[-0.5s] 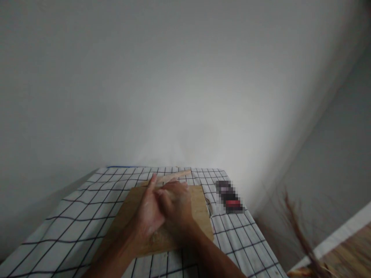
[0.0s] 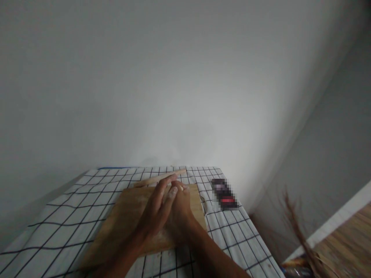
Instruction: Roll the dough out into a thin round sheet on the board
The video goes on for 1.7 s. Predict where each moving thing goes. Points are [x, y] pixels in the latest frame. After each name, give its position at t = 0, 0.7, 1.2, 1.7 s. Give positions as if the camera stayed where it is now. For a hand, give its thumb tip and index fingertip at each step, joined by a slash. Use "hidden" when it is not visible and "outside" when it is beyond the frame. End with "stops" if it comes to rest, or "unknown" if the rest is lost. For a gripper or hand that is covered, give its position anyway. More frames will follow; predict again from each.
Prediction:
pale lump of dough: hidden [155, 183] [160, 199] [160, 189]
left hand: [175, 187]/[177, 177] [165, 181]/[159, 173] unknown

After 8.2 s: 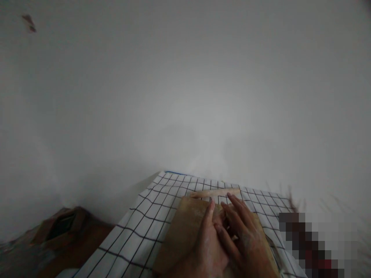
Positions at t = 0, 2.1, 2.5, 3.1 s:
pale lump of dough: hidden [227, 218] [217, 216] [237, 208]
left hand: [214, 200]/[240, 207] [229, 194]/[236, 205] [219, 194]/[219, 207] [218, 191]/[235, 210]
right hand: [222, 226]/[221, 205] [233, 221]/[234, 194] [216, 236]/[217, 203] [228, 221]/[228, 198]

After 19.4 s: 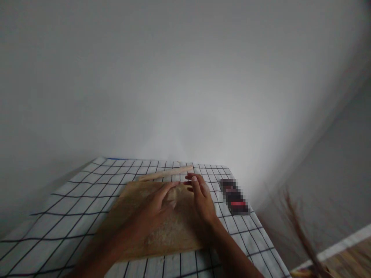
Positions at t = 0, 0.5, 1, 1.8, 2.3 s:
pale lump of dough: [172, 196] [170, 200] hidden hidden [166, 203]
right hand: [195, 178]/[188, 177] [191, 181]/[185, 182] [191, 181]/[187, 181] [182, 174]/[177, 170] [190, 184]/[192, 178]

